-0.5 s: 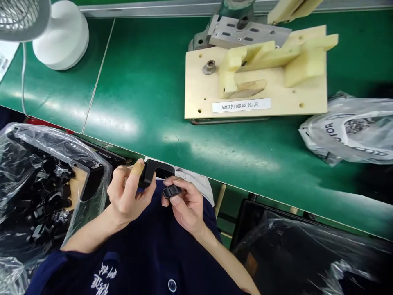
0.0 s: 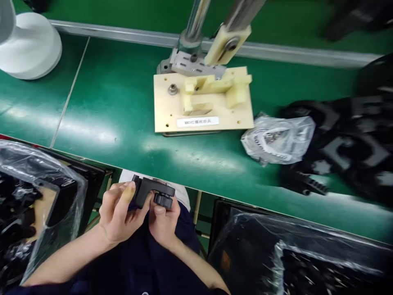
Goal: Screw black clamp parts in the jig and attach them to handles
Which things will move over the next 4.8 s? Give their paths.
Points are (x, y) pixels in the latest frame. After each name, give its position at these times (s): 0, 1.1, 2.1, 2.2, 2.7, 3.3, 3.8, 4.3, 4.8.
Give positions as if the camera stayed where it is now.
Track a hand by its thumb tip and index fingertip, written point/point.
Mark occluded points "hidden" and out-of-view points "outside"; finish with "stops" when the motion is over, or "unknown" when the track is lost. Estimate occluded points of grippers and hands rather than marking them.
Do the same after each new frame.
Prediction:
black C-shaped clamp bracket: (150, 188) (208, 90) (218, 81) (218, 79) (209, 86) (220, 91) (213, 101) (214, 104) (214, 104)
black star knob screw: (163, 200) (200, 97) (209, 89) (211, 87) (202, 92) (203, 96) (198, 104) (196, 107) (196, 107)
left hand: (146, 187)/(137, 180) (177, 138)/(174, 112) (185, 128)/(181, 100) (185, 130)/(182, 100) (185, 128)/(180, 103) (184, 133)/(180, 100) (171, 139)/(172, 106) (161, 165)/(172, 155) (171, 170)/(180, 167)
right hand: (158, 203)/(155, 182) (203, 98)/(201, 80) (224, 82)/(215, 63) (225, 80)/(218, 59) (203, 107)/(200, 67) (205, 113)/(223, 63) (202, 127)/(206, 100) (292, 140)/(285, 143) (306, 143)/(291, 137)

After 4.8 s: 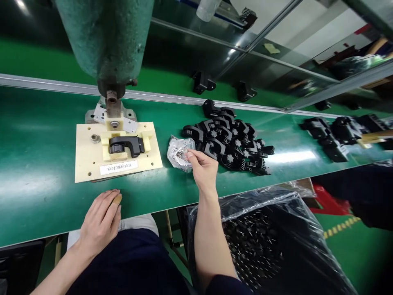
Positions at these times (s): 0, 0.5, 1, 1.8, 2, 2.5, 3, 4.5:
left hand: (116, 203)/(122, 197) (117, 202)/(123, 197) (117, 202)/(125, 195) (128, 199)/(136, 186) (128, 198)/(131, 191) (127, 192)/(121, 185) (128, 201)/(125, 191) (123, 195)/(118, 180)
right hand: (189, 152)/(184, 148) (193, 151)/(191, 148) (185, 150)/(181, 155) (133, 197)/(124, 195) (135, 200)/(123, 199) (135, 199)/(128, 196) (135, 194)/(135, 199) (130, 195)/(129, 203)

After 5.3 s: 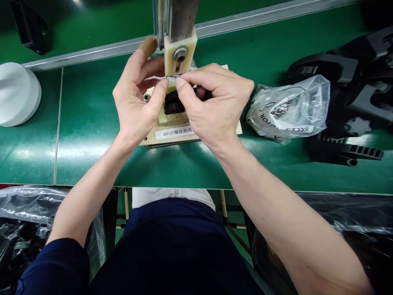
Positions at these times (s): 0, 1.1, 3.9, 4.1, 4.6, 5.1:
black C-shaped clamp bracket: (181, 97) (181, 97) (181, 97) (183, 94) (213, 50) (211, 170)
black star knob screw: (173, 107) (173, 107) (173, 107) (175, 104) (191, 82) (192, 179)
left hand: (185, 76)/(154, 30) (182, 73)/(148, 18) (112, 153)/(110, 140) (111, 153)/(110, 140) (153, 171)/(160, 163) (191, 191)/(181, 149)

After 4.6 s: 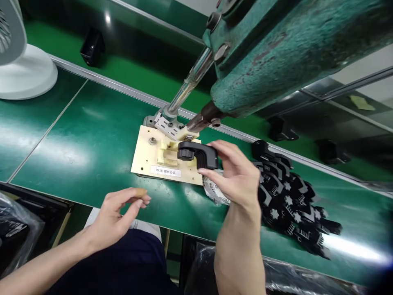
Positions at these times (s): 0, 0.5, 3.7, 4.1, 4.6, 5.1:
black C-shaped clamp bracket: (201, 152) (180, 211) (268, 144) (211, 206) (160, 226) (153, 229)
black star knob screw: (185, 154) (164, 213) hidden (207, 225) hidden hidden
black rectangular handle housing: (92, 48) (92, 48) (110, 140) (108, 191) (139, 220) (129, 224)
left hand: (140, 199)/(148, 195) (163, 222)/(162, 187) (97, 113)/(121, 123) (100, 166)/(125, 173) (148, 208)/(146, 217) (135, 216)/(136, 221)
right hand: (192, 165)/(202, 141) (175, 220)/(194, 221) (253, 136)/(261, 132) (218, 223)/(216, 183) (164, 245)/(150, 246) (142, 233)/(149, 226)

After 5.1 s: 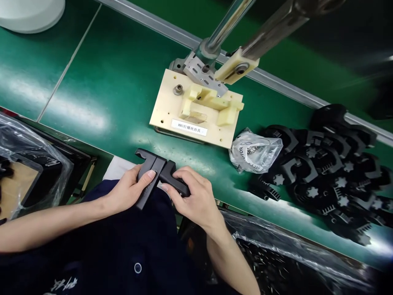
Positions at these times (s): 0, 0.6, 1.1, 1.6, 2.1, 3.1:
black C-shaped clamp bracket: (175, 180) (166, 186) (151, 179) (141, 173) (140, 172) (156, 165)
black rectangular handle housing: (149, 175) (145, 178) (133, 178) (124, 172) (128, 183) (127, 157)
left hand: (156, 167)/(156, 174) (147, 177)/(146, 169) (136, 174)/(138, 172) (128, 169)/(129, 170) (136, 167)/(131, 180) (130, 161)/(130, 156)
right hand: (162, 182)/(170, 178) (158, 191)/(162, 192) (153, 187)/(154, 186) (158, 178)/(157, 183) (157, 177)/(153, 183) (152, 183)/(160, 151)

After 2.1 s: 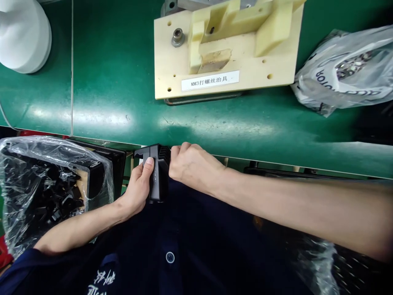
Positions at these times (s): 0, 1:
black C-shaped clamp bracket: (166, 157) (174, 144)
black rectangular handle housing: (154, 170) (142, 145)
left hand: (155, 152)/(158, 167) (143, 148)/(147, 143)
right hand: (185, 158)/(185, 165) (173, 165)/(176, 128)

